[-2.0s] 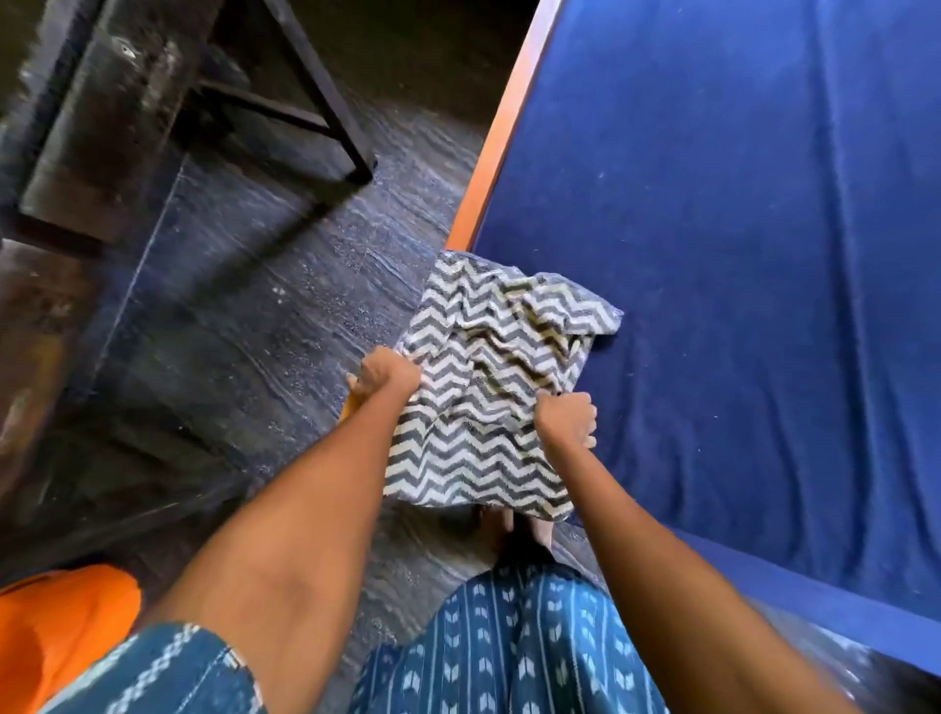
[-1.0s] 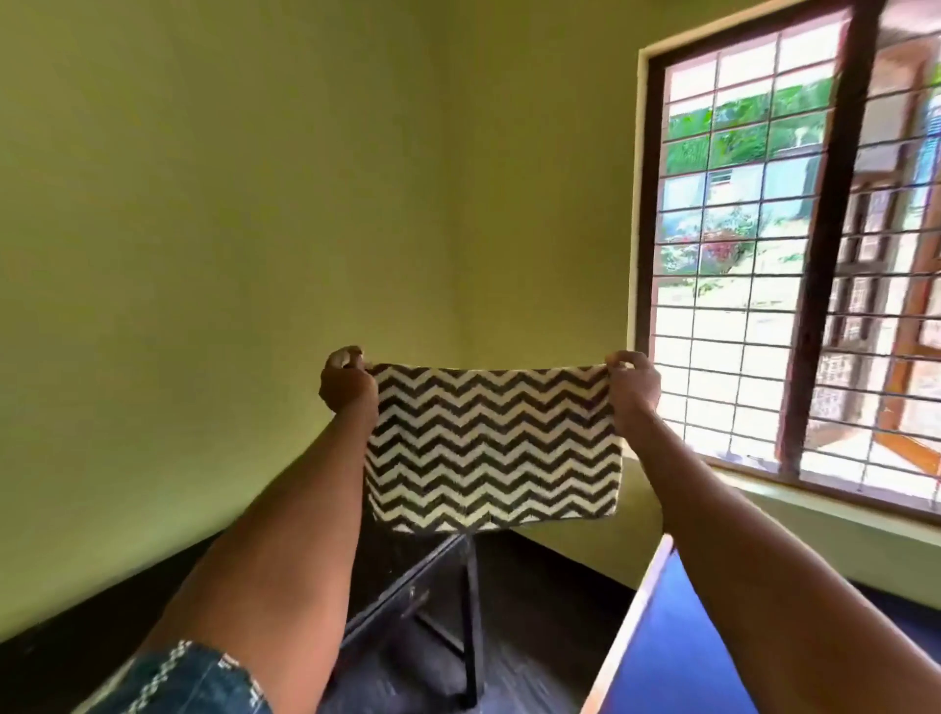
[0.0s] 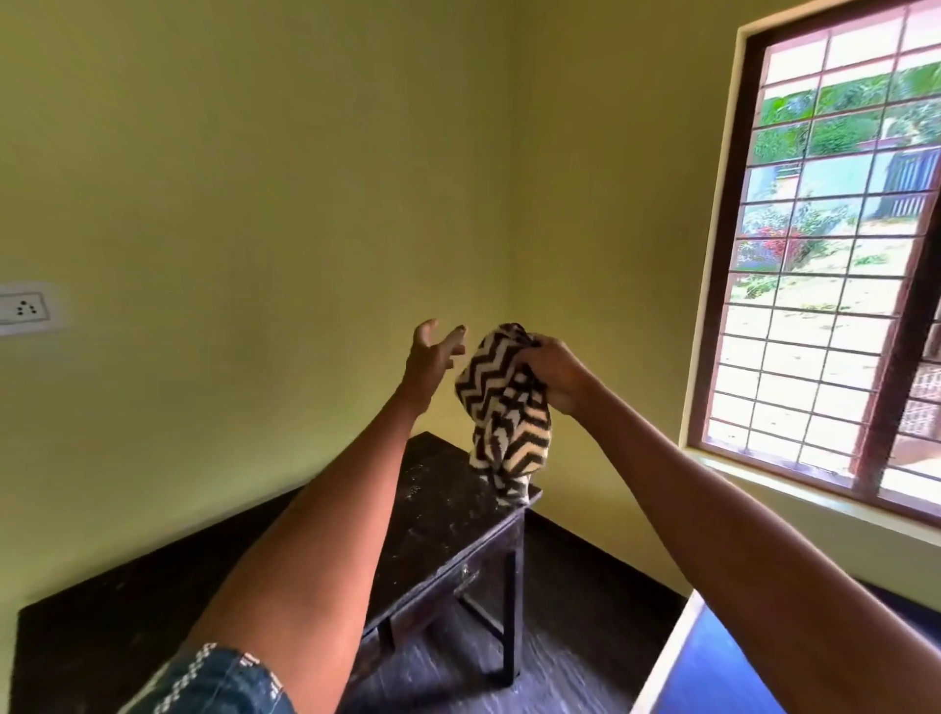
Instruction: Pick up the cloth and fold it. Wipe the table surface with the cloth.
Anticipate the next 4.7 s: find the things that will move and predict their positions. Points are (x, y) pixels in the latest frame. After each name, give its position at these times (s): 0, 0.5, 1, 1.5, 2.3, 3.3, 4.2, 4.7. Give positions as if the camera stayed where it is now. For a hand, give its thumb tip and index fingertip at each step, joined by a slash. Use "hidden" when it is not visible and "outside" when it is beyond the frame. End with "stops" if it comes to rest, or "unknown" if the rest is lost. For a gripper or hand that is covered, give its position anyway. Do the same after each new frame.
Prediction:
zigzag-patterned cloth: (504, 412) (486, 414) (458, 464) (451, 519) (189, 704) outside (118, 684) outside
left hand: (464, 329)/(444, 327) (456, 367)/(450, 372) (425, 470)/(430, 437) (436, 499)/(442, 491) outside outside outside outside
right hand: (517, 368)/(503, 354) (540, 406)/(529, 403) (509, 481)/(498, 458) (467, 459)/(463, 450) (176, 662)/(169, 677) outside (87, 707)/(93, 678) outside

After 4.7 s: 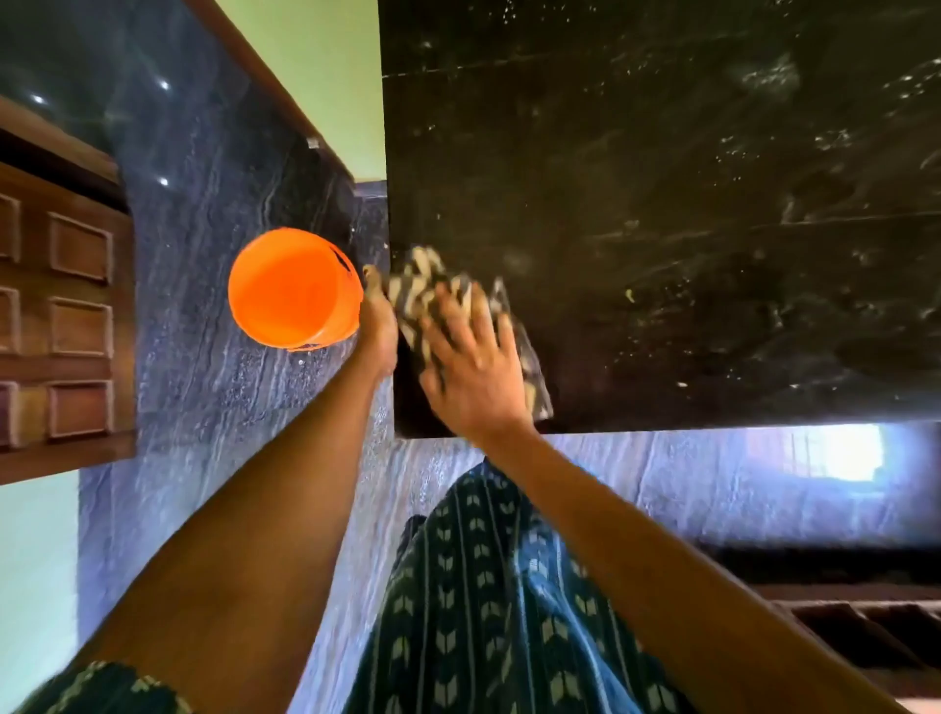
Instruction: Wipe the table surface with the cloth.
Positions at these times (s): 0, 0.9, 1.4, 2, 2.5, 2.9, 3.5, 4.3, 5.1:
zigzag-patterned cloth: (470, 339) (489, 218) (451, 114) outside (531, 33) (549, 30) (592, 90) (578, 223) (696, 312)
left hand: (373, 269)/(422, 275) (372, 160)/(369, 162) (371, 140)/(389, 175) (449, 57)/(417, 18) (459, 44)/(433, 5) (462, 41)/outside (462, 91)/(440, 48) (459, 215)/(450, 168) (563, 267)/(532, 221)
right hand: (431, 361)/(429, 309) (453, 237)/(446, 200) (419, 132)/(406, 101) outside (492, 45)/(503, 12) (506, 46)/(515, 5) (557, 100)/(561, 60) (553, 243)/(536, 208) (658, 322)/(657, 284)

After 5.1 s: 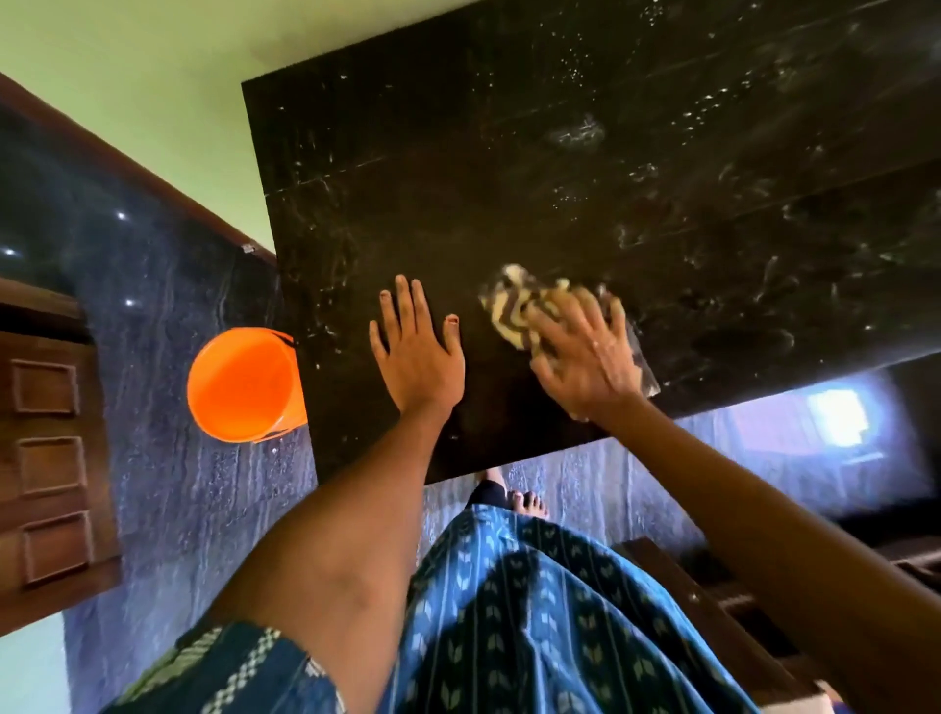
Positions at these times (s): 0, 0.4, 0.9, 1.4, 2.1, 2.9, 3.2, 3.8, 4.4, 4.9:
zigzag-patterned cloth: (568, 334) (562, 368) (589, 204) (514, 93) (531, 86) outside (662, 34) outside (725, 162) (761, 190)
left hand: (446, 319)/(411, 286) (439, 320)/(409, 282) (434, 195)/(411, 158) (430, 165)/(410, 124) (457, 68)/(440, 26) (489, 42)/(475, 10) (596, 58)/(575, 15) (586, 63)/(571, 21) (590, 110)/(585, 70) (598, 245)/(586, 203)
right hand: (536, 350)/(531, 316) (538, 400)/(519, 351) (555, 207)/(563, 167) (478, 101)/(488, 67) (497, 89)/(512, 55) outside (633, 36)/(646, 6) outside (691, 174)/(679, 151) (721, 187)/(732, 154)

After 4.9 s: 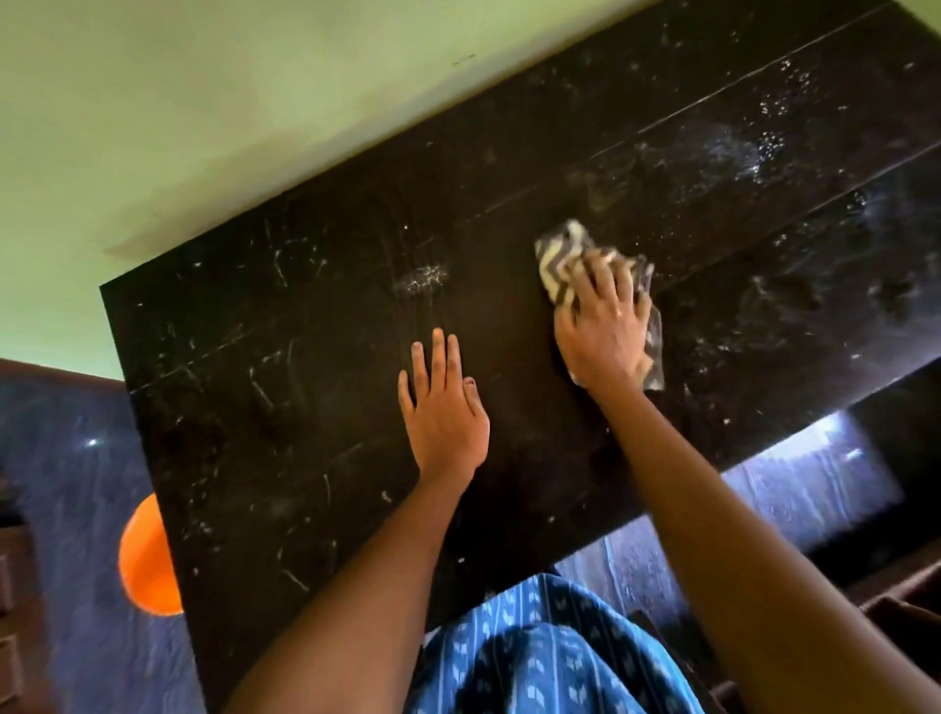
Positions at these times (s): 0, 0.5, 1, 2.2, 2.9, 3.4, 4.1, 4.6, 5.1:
zigzag-patterned cloth: (600, 302) (593, 366) (626, 361) (558, 90) (699, 125) (707, 16) (800, 118) (761, 248) (760, 350)
left hand: (464, 379)/(445, 339) (463, 376)/(447, 336) (537, 328)/(531, 289) (514, 130)/(487, 99) (603, 98)/(586, 69) (619, 85)/(596, 52) (659, 153)/(642, 120) (673, 229)/(657, 185) (653, 340)/(644, 295)
right hand: (561, 307)/(568, 271) (550, 380)/(565, 335) (588, 381)/(584, 333) (533, 100)/(516, 76) (671, 138)/(659, 113) outside (759, 125)/(781, 83) (727, 266)/(721, 232) (728, 352)/(716, 323)

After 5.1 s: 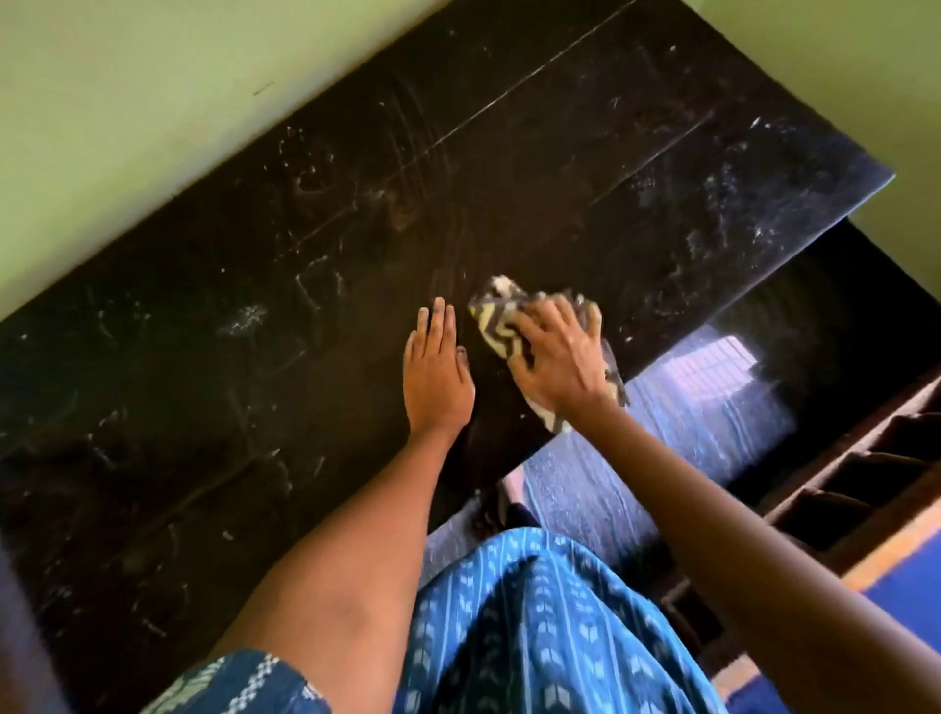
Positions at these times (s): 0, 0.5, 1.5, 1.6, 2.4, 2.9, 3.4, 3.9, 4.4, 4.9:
zigzag-patterned cloth: (547, 347) (662, 278) (587, 100) (605, 67) (568, 49) outside outside (705, 56) (711, 57) (779, 145)
left hand: (458, 350)/(448, 308) (509, 342)/(496, 307) (493, 128)/(470, 110) (484, 113)/(458, 93) (489, 47)/(468, 29) (520, 26)/outside (521, 21)/outside (611, 53)/(592, 17) (619, 42)/(600, 5) (709, 100)/(691, 71)
right hand: (516, 354)/(512, 326) (625, 275)/(640, 238) (565, 112)/(541, 88) (575, 65)/(579, 38) (543, 59)/(529, 35) outside outside (670, 41)/(703, 15) (693, 16)/(715, 24) (737, 138)/(765, 94)

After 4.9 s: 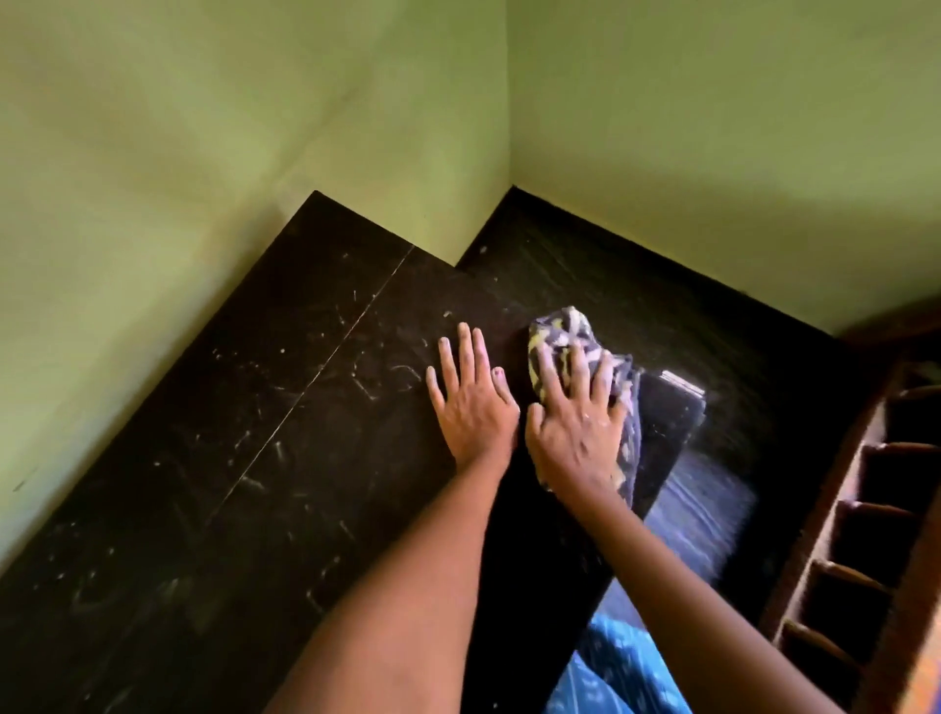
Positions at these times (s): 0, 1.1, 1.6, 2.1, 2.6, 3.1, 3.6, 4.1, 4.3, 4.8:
zigzag-patterned cloth: (582, 397) (571, 470) (509, 538) (514, 587) (485, 383) (403, 311) (319, 301) (335, 224) (287, 291) (283, 295)
left hand: (496, 370)/(472, 333) (464, 478)/(449, 432) (403, 568)/(382, 517) (401, 561)/(383, 509) (281, 490)/(255, 464) (232, 400)/(198, 379) (210, 353)/(179, 335) (210, 353)/(177, 333) (207, 356)/(176, 336) (157, 436)/(118, 423)
right hand: (539, 401)/(550, 344) (528, 482)/(533, 424) (469, 570)/(455, 506) (490, 625)/(469, 558) (450, 387)/(455, 341) (361, 322)/(363, 279) (297, 320)/(271, 307) (296, 224)/(293, 193) (260, 310)/(233, 290) (243, 308)/(236, 274)

